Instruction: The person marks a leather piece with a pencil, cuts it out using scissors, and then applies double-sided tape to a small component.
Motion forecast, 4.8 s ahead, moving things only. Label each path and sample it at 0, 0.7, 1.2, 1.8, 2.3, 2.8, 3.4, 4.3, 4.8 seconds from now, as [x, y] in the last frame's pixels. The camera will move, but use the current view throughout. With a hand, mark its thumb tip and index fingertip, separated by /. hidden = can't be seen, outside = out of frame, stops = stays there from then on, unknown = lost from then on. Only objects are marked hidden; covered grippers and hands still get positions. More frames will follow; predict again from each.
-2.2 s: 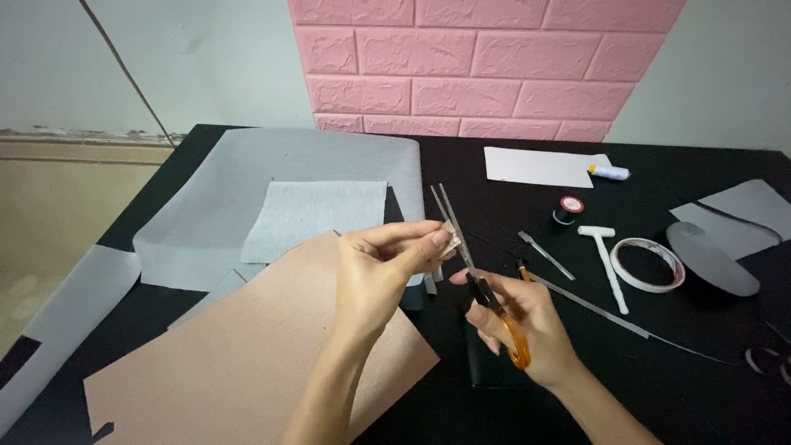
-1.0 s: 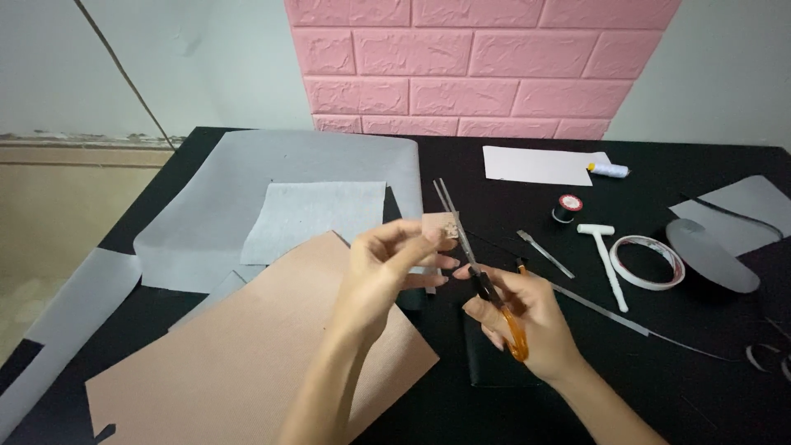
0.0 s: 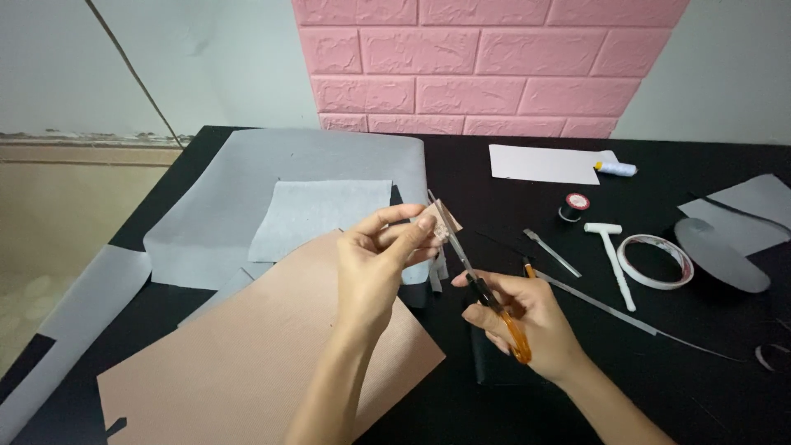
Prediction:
small tan leather piece with metal ornament: [439, 222] [439, 224] [445, 227] [440, 227] [445, 225] [448, 227] [453, 231] stops
left hand: [429, 220]/[426, 210] [428, 226]/[420, 200] [430, 228]/[381, 218] [424, 224]/[375, 218] [428, 228]/[386, 216] [441, 228]/[434, 223] [448, 236]/[437, 230] stops
right hand: [463, 313]/[452, 289] [469, 314]/[452, 297] [471, 306]/[455, 291] [466, 318]/[452, 295] [472, 309]/[454, 293] [481, 304]/[458, 289] [499, 304]/[460, 290] [488, 303]/[462, 284] [478, 306]/[459, 287]

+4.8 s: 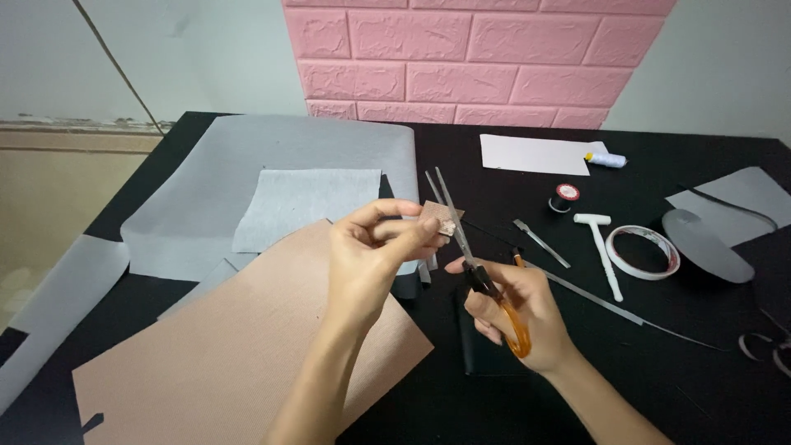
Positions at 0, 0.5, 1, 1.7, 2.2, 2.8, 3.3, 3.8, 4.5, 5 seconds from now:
left hand: [434, 221]/[425, 216] [424, 217]/[420, 208] [420, 214]/[417, 205] [428, 218]/[425, 210] [425, 214]/[427, 190] [431, 219]/[431, 188] [427, 215]/[405, 172] [422, 210]/[404, 191] [433, 216]/[442, 226] [429, 220]/[438, 229]

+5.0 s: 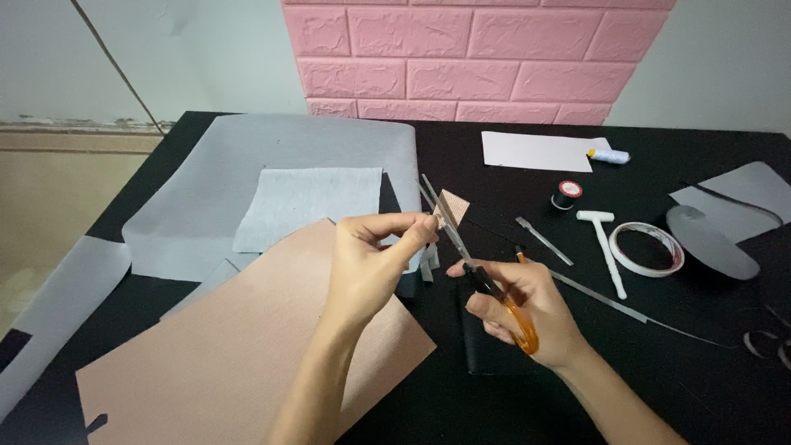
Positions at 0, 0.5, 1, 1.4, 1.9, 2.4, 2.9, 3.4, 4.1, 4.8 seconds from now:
left hand: [431, 219]/[439, 228] [435, 220]/[445, 225] [431, 220]/[441, 226] [430, 223]/[435, 236] [440, 228]/[445, 239] [444, 231]/[448, 245] [437, 224]/[441, 233] [439, 224]/[439, 234] [430, 221]/[434, 226] [440, 220]/[448, 234]

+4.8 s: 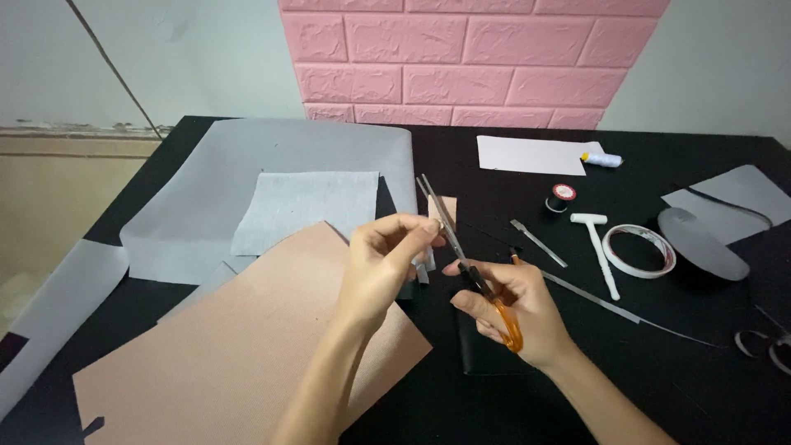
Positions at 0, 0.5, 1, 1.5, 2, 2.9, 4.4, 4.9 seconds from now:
small tan leather piece with metal ornament: [441, 215] [444, 216] [446, 220] [430, 239] [450, 218] [450, 228] [436, 240] [446, 233]
left hand: [435, 223]/[443, 236] [432, 222]/[438, 228] [439, 231]/[441, 225] [421, 251]/[420, 242] [440, 226]/[442, 227] [442, 227]/[441, 223] [424, 238]/[425, 231] [426, 235]/[433, 242]
right hand: [456, 300]/[445, 280] [456, 301]/[443, 285] [454, 298]/[446, 290] [451, 317]/[450, 313] [457, 295]/[448, 280] [460, 295]/[444, 280] [453, 309]/[469, 319] [472, 300]/[440, 286]

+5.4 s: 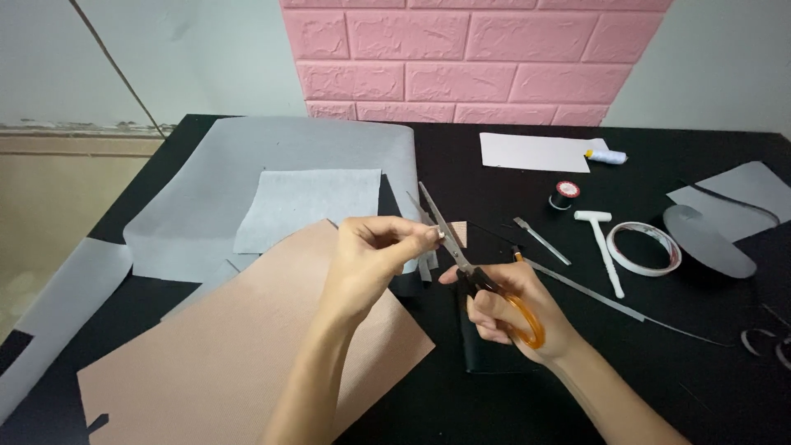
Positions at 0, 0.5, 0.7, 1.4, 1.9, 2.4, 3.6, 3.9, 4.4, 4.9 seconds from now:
left hand: [436, 234]/[438, 237] [437, 232]/[441, 232] [439, 234]/[444, 237] [435, 232]/[436, 235] [430, 229]/[433, 230] [425, 224]/[430, 229] [437, 228]/[443, 231] [437, 226]/[442, 232] [432, 223]/[438, 229] [428, 219]/[435, 225]
right hand: [474, 297]/[443, 285] [463, 298]/[439, 281] [461, 299]/[441, 283] [455, 305]/[441, 284] [452, 306]/[441, 285] [450, 308]/[440, 287] [457, 298]/[442, 279] [454, 300]/[442, 278] stops

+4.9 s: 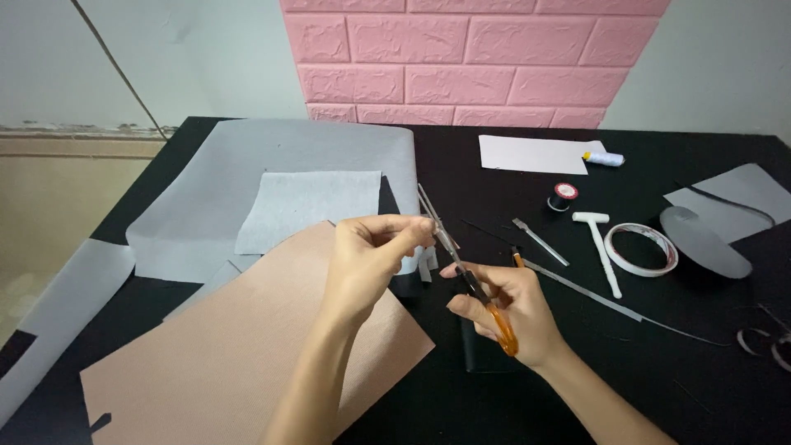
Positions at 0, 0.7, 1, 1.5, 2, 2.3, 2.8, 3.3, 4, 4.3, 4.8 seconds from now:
left hand: [429, 221]/[435, 226] [432, 223]/[440, 228] [430, 223]/[439, 228] [429, 226]/[433, 222] [440, 229]/[444, 223] [447, 232]/[448, 226] [441, 229]/[443, 223] [437, 226]/[446, 233] [442, 230]/[453, 230] [445, 225]/[457, 228] [437, 227]/[449, 231]
right hand: [450, 304]/[441, 282] [453, 303]/[443, 285] [453, 305]/[443, 286] [450, 302]/[444, 281] [461, 294]/[445, 282] [463, 292]/[445, 280] [456, 296]/[444, 284] [458, 297]/[441, 278] [456, 294]/[448, 295] [452, 298]/[439, 281] [451, 301]/[441, 281]

